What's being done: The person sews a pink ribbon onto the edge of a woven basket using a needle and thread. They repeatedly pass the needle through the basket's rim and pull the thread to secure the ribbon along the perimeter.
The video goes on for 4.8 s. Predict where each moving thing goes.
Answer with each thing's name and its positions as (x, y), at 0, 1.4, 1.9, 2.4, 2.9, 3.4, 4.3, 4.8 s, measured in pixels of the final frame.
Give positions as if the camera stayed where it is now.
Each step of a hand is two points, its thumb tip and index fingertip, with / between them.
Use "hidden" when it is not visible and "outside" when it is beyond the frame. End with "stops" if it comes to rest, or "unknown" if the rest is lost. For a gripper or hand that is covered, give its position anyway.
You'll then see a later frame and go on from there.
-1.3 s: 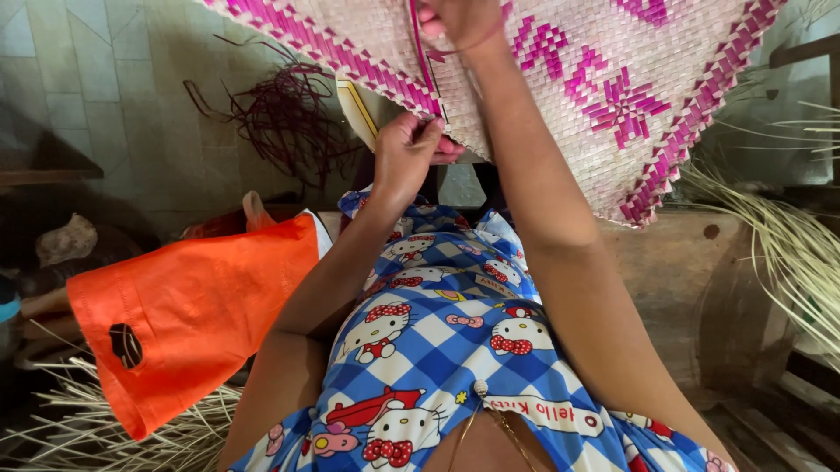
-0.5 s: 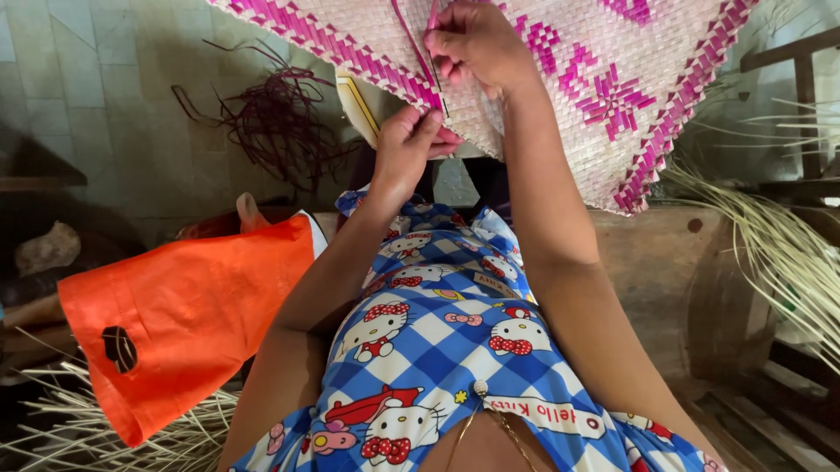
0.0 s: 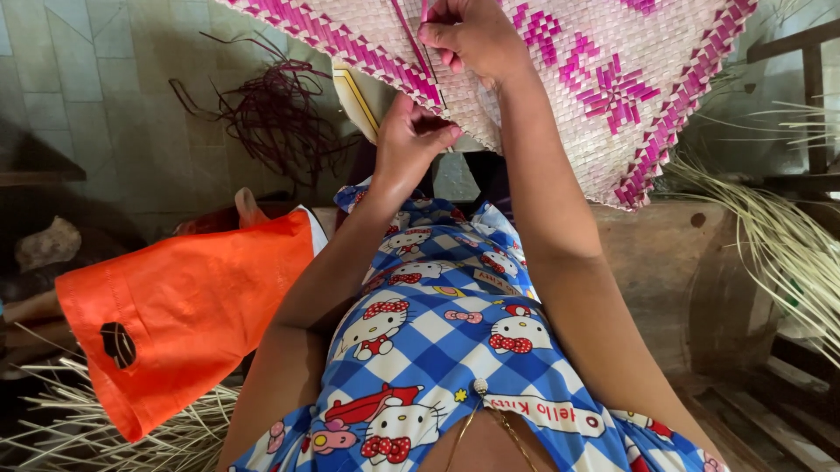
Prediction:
woven straw basket with pink pattern: (541, 60) (537, 65) (531, 60) (533, 63) (539, 61) (531, 61) (530, 65) (523, 63)
pink ribbon strip: (417, 46) (411, 58) (431, 54) (442, 58) (421, 48) (433, 52) (426, 55) (426, 70)
long thin metal needle: (437, 85) (439, 126) (450, 128) (462, 146) (460, 140) (452, 138) (447, 143) (456, 170)
left hand: (458, 129)/(428, 120) (436, 94)/(419, 100) (442, 75)/(436, 86) (454, 87)/(446, 89) (453, 81)/(446, 82) (449, 76)/(438, 82) (440, 78)/(437, 77) (429, 103)/(418, 100)
right hand: (425, 36)/(430, 35) (427, 68)/(430, 80) (459, 143)/(461, 151) (481, 127)/(477, 153) (435, 41)/(430, 48) (464, 147)/(458, 153) (454, 148)/(453, 136) (445, 140)/(444, 142)

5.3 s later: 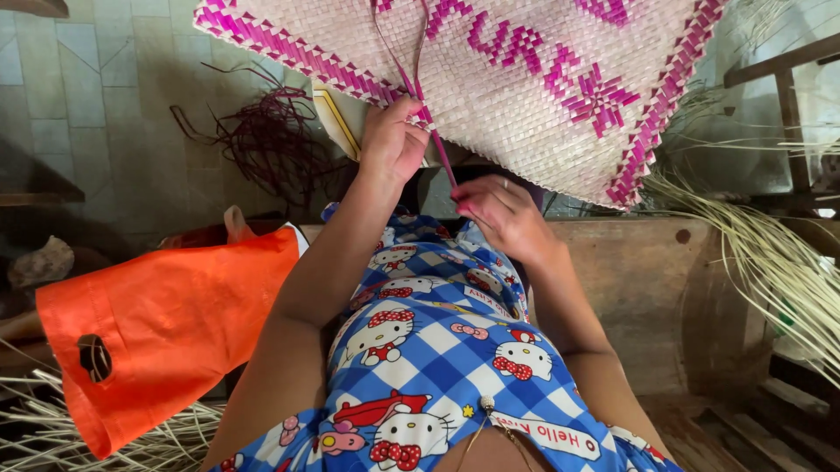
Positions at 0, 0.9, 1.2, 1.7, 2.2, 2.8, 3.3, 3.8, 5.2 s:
woven straw basket with pink pattern: (508, 69) (510, 73) (510, 65) (514, 64) (514, 72) (520, 55) (521, 56) (528, 57) (529, 54)
pink ribbon strip: (423, 105) (459, 175) (462, 183) (496, 234) (506, 258) (500, 245) (499, 244) (501, 242) (506, 216)
long thin metal needle: (485, 213) (577, 324) (550, 332) hidden hidden (614, 443) (582, 412) (567, 399) (578, 339)
left hand: (420, 105)/(401, 101) (428, 106)/(411, 110) (429, 93)/(409, 80) (434, 88)/(410, 79) (431, 93)/(410, 88) (435, 87)/(417, 73) (432, 81)/(413, 71) (438, 79)/(424, 75) (432, 66)/(429, 67)
right hand: (455, 208)/(461, 209) (541, 315)/(536, 312) (528, 321)/(518, 319) (582, 412)/(582, 412) (601, 465)/(607, 455) (588, 432)/(582, 424) (569, 423)/(567, 412) (562, 408)/(557, 400) (570, 351)/(567, 348)

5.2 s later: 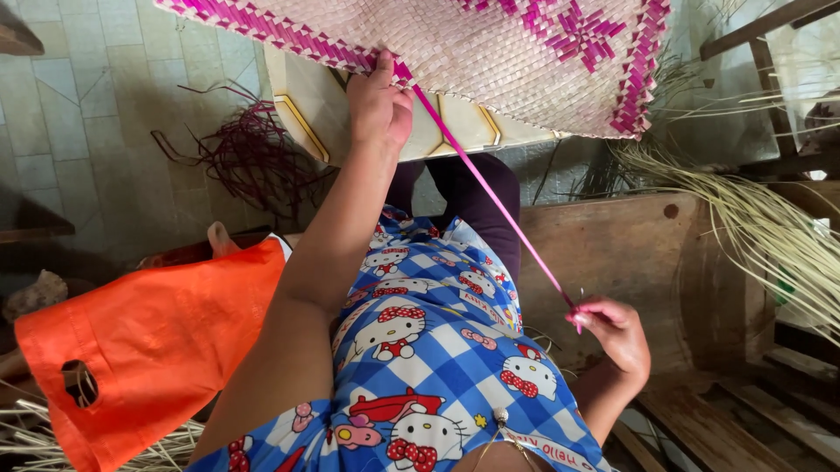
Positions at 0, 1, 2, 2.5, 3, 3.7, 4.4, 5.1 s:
pink ribbon strip: (488, 190) (461, 161) (461, 157) (457, 159) (462, 160) (436, 127) (444, 145) (437, 150)
long thin metal needle: (581, 302) (442, 91) (431, 72) (434, 75) (442, 66) hidden hidden hidden
left hand: (389, 54)/(387, 55) (406, 59)/(414, 53) (418, 71)/(420, 73) (413, 74)/(409, 75) (407, 65)/(411, 62) (413, 82)/(394, 109) (404, 68)/(409, 72) (415, 87)/(411, 92)
right hand: (576, 315)/(572, 313) (456, 100)/(451, 97) (454, 84)/(450, 88) (459, 78)/(456, 84) (472, 68)/(464, 68) (438, 136)/(440, 142) (439, 139)/(441, 148) (502, 151)/(497, 136)

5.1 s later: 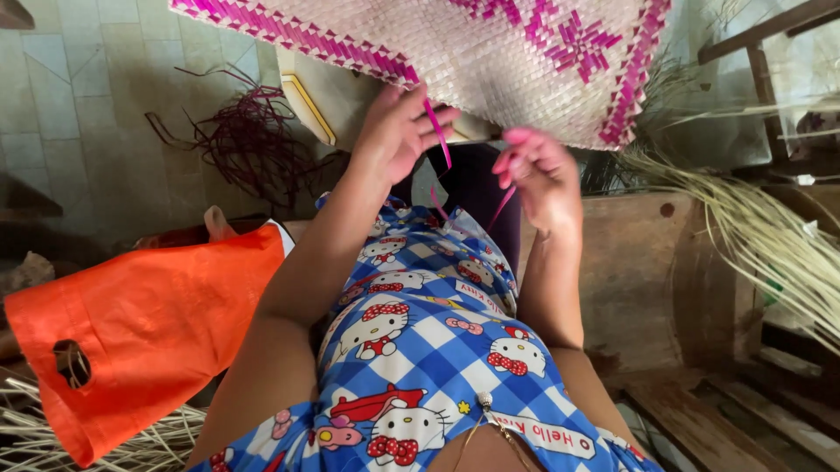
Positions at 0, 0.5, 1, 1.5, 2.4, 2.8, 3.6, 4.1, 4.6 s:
pink ribbon strip: (444, 151) (454, 163) (458, 166) (449, 120) (459, 185) (449, 186) (462, 204) (456, 198) (452, 189)
long thin metal needle: hidden (506, 66) (501, 90) (501, 90) hidden hidden (474, 124) (452, 135) (427, 128)
left hand: (425, 85)/(420, 90) (445, 153)/(437, 129) (461, 151)/(464, 139) (463, 121)/(446, 132) (475, 110)/(470, 123) (457, 112)/(452, 110) (460, 114)/(463, 107) (444, 110)/(440, 106) (422, 115)/(418, 117)
right hand: (509, 155)/(506, 140) (516, 63)/(511, 43) (461, 196)/(461, 185) (432, 129)/(432, 128) (473, 150)/(462, 168) (480, 158)/(459, 166) (489, 135)/(489, 162) (449, 158)/(457, 142) (441, 154)/(439, 146)

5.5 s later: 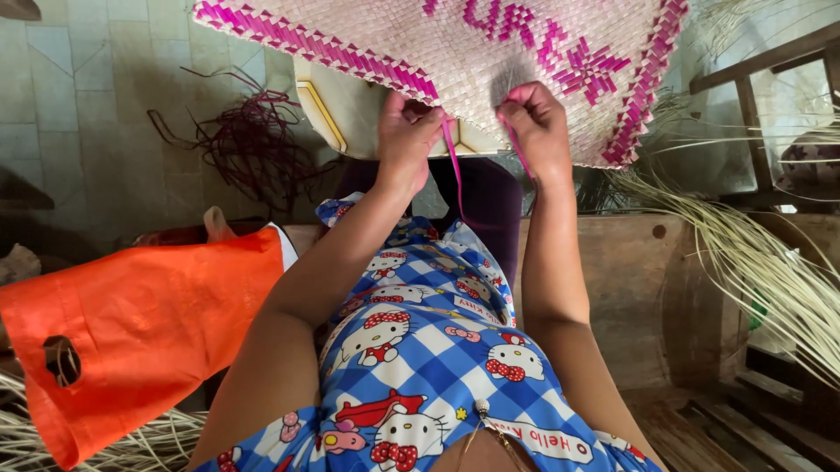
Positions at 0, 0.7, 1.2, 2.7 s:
pink ribbon strip: (459, 190) (455, 192) (461, 198) (450, 162)
long thin metal needle: (508, 89) (485, 115) (464, 141) (453, 134)
right hand: (506, 106)/(506, 107) (489, 130)/(488, 135) (475, 168)/(469, 154) (477, 155)/(465, 154)

